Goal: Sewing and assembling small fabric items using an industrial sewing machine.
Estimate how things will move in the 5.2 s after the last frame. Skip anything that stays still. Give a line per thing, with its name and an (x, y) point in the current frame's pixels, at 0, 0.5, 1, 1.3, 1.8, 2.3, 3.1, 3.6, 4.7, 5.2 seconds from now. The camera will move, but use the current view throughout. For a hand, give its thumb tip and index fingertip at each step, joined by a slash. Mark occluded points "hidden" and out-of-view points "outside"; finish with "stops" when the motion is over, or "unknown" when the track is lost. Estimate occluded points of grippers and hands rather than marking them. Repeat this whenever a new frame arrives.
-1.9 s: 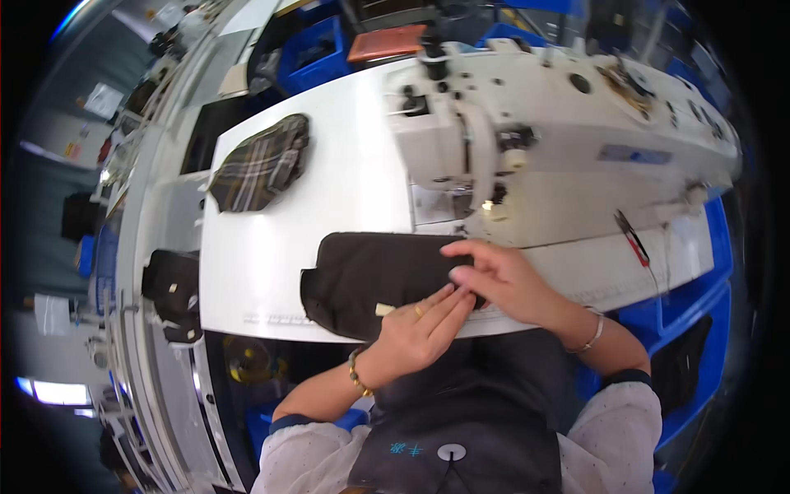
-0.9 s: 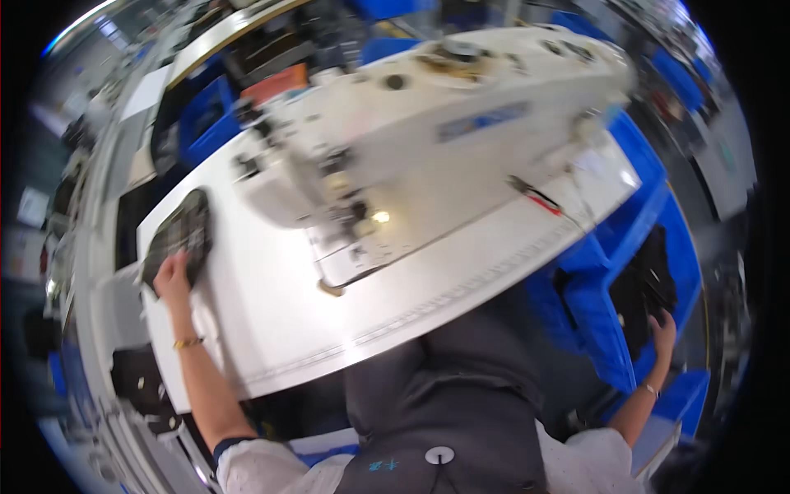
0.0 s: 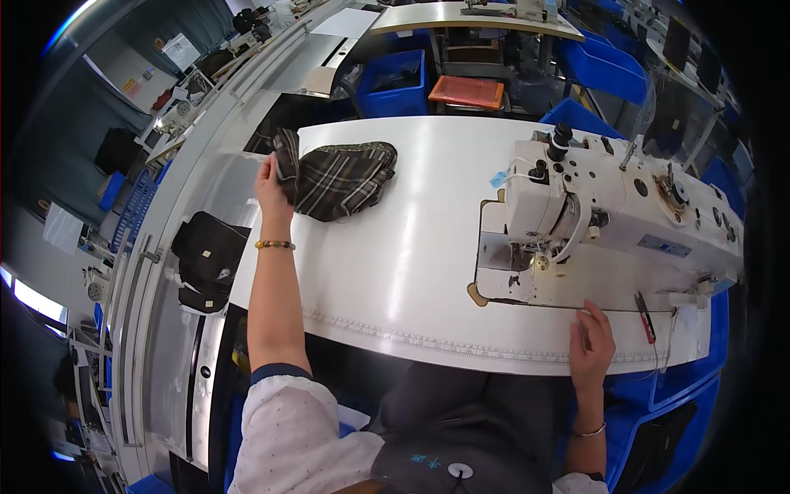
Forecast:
plaid fabric panel: (286, 164) (425, 295) (455, 294) (456, 291) (454, 286) (460, 282) (451, 287) (457, 285) (458, 284) (451, 287)
stack of black fabric panels: (209, 249) (209, 249) (216, 243) (223, 241) (214, 237) (270, 246) (307, 275) stops
stack of black fabric panels: hidden hidden hidden hidden hidden (202, 269) (207, 264) (184, 215) (283, 238) (283, 238)
stack of black panels with gray backing: (202, 299) (202, 299) (202, 299) (202, 299) (202, 299) (202, 299) (202, 299) (202, 299) (228, 264) (226, 262)
left hand: (277, 157)/(283, 155) (467, 309)/(459, 301) (215, 252)/(210, 269) (236, 263)/(236, 270) (223, 250)/(226, 249) (266, 271)/(278, 277) (212, 267)/(210, 274) (170, 246)/(169, 240) (219, 266)/(212, 276) (235, 280)/(215, 278)
right hand: (576, 327)/(579, 315) (493, 312)/(509, 293) (517, 312)/(524, 304) (518, 311)/(524, 305) (515, 306)/(520, 302) (522, 302)/(527, 300) (512, 308)/(517, 306) (517, 308)/(520, 305) (518, 306)/(521, 306) (511, 311)/(516, 309)

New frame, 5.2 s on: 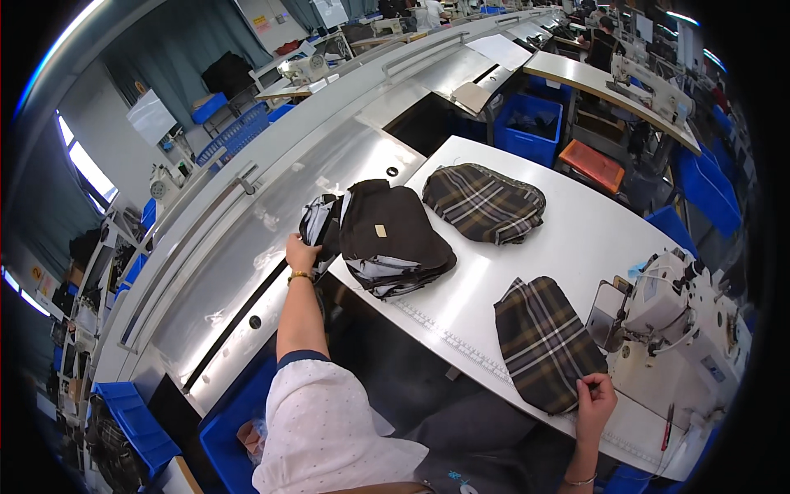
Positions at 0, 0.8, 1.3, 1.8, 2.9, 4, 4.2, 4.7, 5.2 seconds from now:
plaid fabric panel: (546, 343) (545, 344) (540, 343) (535, 347) (539, 293) (529, 299) (518, 322) (546, 380) (547, 375)
stack of black panels with gray backing: (321, 227) (312, 164) (381, 226) (402, 231) stops
black fabric panel with gray backing: hidden hidden (367, 203) (397, 204) (531, 341) (521, 348) (519, 373) (524, 419) (521, 409)
left hand: (320, 248)/(299, 236) (280, 175)/(282, 168) (347, 209)/(327, 212) (387, 199)/(380, 203) (545, 404)/(555, 399) (536, 362)/(547, 352) (541, 416)/(552, 377) (513, 409)/(524, 392) (519, 391)/(522, 384)
right hand: (579, 383)/(584, 383) (580, 380)/(584, 382) (574, 382)/(577, 383) (570, 381)/(573, 381) (568, 385)/(571, 386) (558, 393)/(570, 400) (553, 407)/(566, 408) (561, 411)/(565, 406) (553, 418)/(559, 408)

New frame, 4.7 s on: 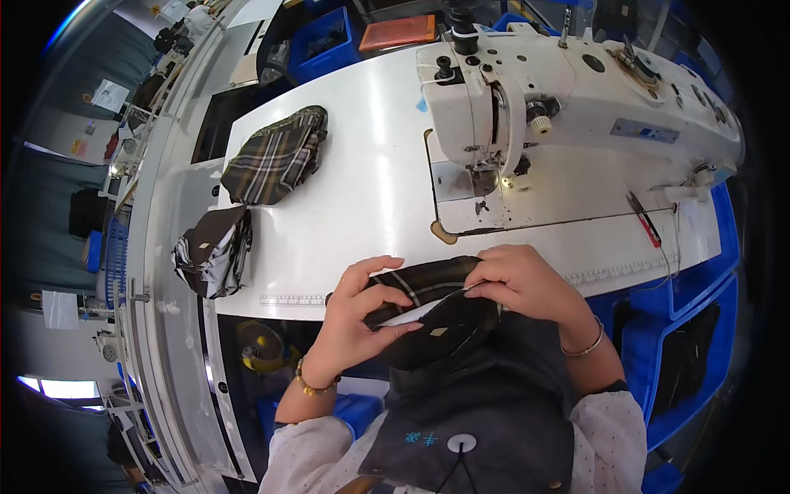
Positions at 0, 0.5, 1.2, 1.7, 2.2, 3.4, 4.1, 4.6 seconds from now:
plaid fabric panel: (426, 278) (424, 272) (417, 276) (420, 271) (437, 284) (442, 292) (445, 295) (454, 293)
black fabric panel with gray backing: (432, 331) (420, 323) (430, 324) (421, 317) (442, 321) (442, 324) (446, 323) (438, 322)
left hand: (413, 327)/(406, 307) (408, 305)/(402, 298) (406, 310)/(396, 303) (398, 296)/(382, 290) (440, 308)/(435, 300) (443, 310)/(433, 304) (442, 311)/(428, 306) (440, 301)/(433, 292)
right hand: (472, 296)/(476, 287) (467, 309)/(466, 296) (466, 298)/(465, 289) (467, 307)/(475, 300) (470, 306)/(480, 300) (465, 314)/(478, 309) (463, 308)/(475, 304) (460, 308)/(466, 303)

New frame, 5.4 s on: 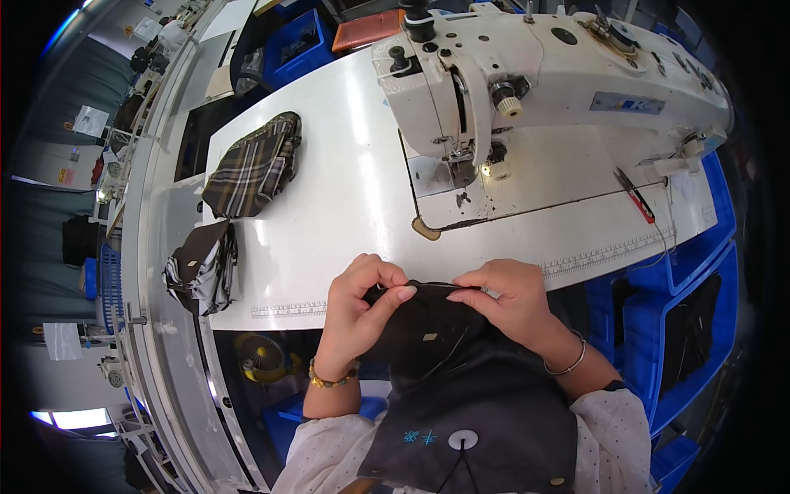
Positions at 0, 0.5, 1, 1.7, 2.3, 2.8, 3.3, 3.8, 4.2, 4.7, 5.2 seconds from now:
plaid fabric panel: hidden hidden hidden hidden hidden (398, 273) (398, 262) (396, 251) (409, 238) (426, 221) (324, 254)
black fabric panel with gray backing: (426, 327) (429, 325) (433, 327) (430, 323) (386, 319) (374, 232) (375, 220) (376, 214) (368, 196) (365, 190) (354, 192)
left hand: (409, 290)/(400, 288) (417, 292)/(415, 284) (422, 297)/(422, 292) (415, 286)/(414, 283) (392, 275)/(391, 273) (430, 178)/(426, 170) (424, 162)/(429, 141) (404, 155)/(401, 131) (406, 228)/(433, 202) (408, 220)/(422, 201) (412, 203)/(416, 183)
right hand: (454, 296)/(461, 282) (456, 293)/(464, 284) (459, 290)/(465, 287) (457, 290)/(465, 284) (444, 314)/(428, 308) (462, 222)/(450, 208) (480, 212)/(453, 192) (481, 206)/(453, 186) (475, 202)/(460, 189) (468, 231)/(448, 213) (470, 234)/(450, 213)

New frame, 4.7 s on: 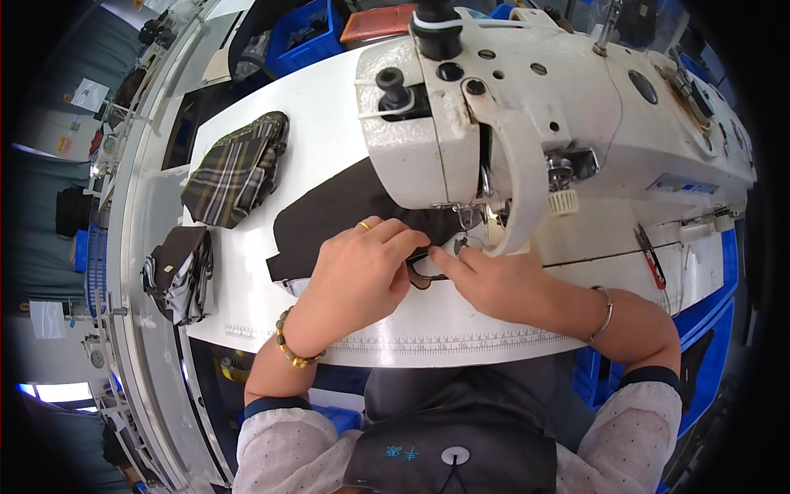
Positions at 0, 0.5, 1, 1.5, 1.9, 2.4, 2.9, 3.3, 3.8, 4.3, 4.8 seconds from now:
plaid fabric panel: (417, 262) (300, 288) (393, 312) (399, 309) (311, 301) (311, 296) (312, 301) (393, 333) (392, 340) hidden hidden
black fabric panel with gray backing: (352, 219) (338, 219) (343, 229) (346, 227) (349, 225) (348, 216) (349, 223) (361, 228) (364, 231) (378, 254) (384, 260)
left hand: (396, 260)/(416, 241) (403, 242)/(410, 221) (422, 239)/(432, 224) (430, 245)/(447, 225) (426, 249)/(454, 231) (432, 240)/(447, 220) (430, 244)/(444, 223) (429, 258)/(436, 247) (437, 257)/(437, 246) (419, 303)/(442, 257) (430, 322)/(455, 278)
right hand: (464, 275)/(443, 253) (465, 277)/(446, 251) (469, 270)/(449, 246) (472, 279)/(458, 254) (475, 290)/(458, 259) (473, 275)/(456, 240) (475, 267)/(456, 244) (460, 298)/(449, 269) (455, 300)/(460, 281) (458, 322)/(460, 303) (463, 329)/(466, 313)

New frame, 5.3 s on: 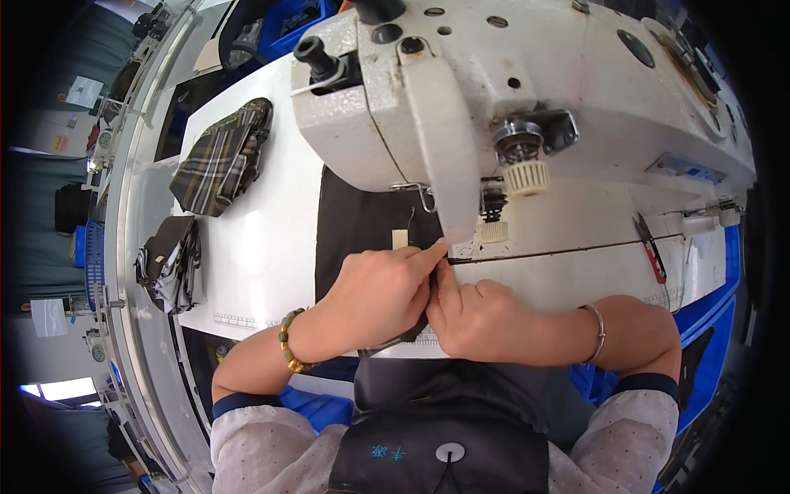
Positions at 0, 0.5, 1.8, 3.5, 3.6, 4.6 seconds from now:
plaid fabric panel: hidden hidden (404, 261) (429, 226) (428, 227) hidden
black fabric panel with gray backing: (368, 228) (358, 215) (334, 192) (327, 188) (326, 189) (323, 181)
left hand: (420, 281)/(441, 246) (424, 269)/(439, 239) (404, 244)/(406, 225) (410, 225)/(423, 211) (411, 224)/(424, 210) (423, 239)/(428, 222)
right hand: (450, 306)/(452, 286) (450, 294)/(450, 273) (453, 266)/(459, 265) (448, 278)/(431, 251) (449, 279)/(431, 251) (453, 274)/(436, 246)

